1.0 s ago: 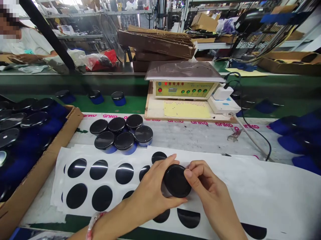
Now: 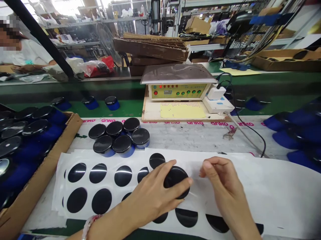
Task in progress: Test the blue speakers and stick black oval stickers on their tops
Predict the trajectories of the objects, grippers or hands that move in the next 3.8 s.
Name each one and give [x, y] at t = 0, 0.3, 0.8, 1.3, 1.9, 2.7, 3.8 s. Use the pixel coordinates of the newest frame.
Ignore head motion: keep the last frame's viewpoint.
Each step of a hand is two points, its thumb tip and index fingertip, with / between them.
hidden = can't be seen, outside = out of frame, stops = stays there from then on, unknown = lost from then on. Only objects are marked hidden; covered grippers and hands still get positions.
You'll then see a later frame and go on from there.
blue speaker with black top: [177, 183] [141, 97] [115, 101] stops
blue speaker with black top: [140, 138] [140, 138] [142, 140] [159, 220] [160, 190] [166, 186] [165, 184]
black oval sticker: [157, 161] [157, 161] [157, 161] [154, 162] [184, 178] [172, 183] [169, 182]
left hand: [180, 201]/[192, 184] [150, 111]/[149, 99] [142, 148]/[153, 131] [168, 228]/[171, 191] [167, 203]/[170, 167] [173, 196]/[160, 160] [173, 193]/[159, 158]
right hand: [206, 163]/[206, 164] [206, 170]/[202, 167] [185, 173]/[180, 167] [158, 171]/[155, 173] [193, 170]/[188, 168] [178, 168]/[181, 182] [175, 171]/[178, 179]

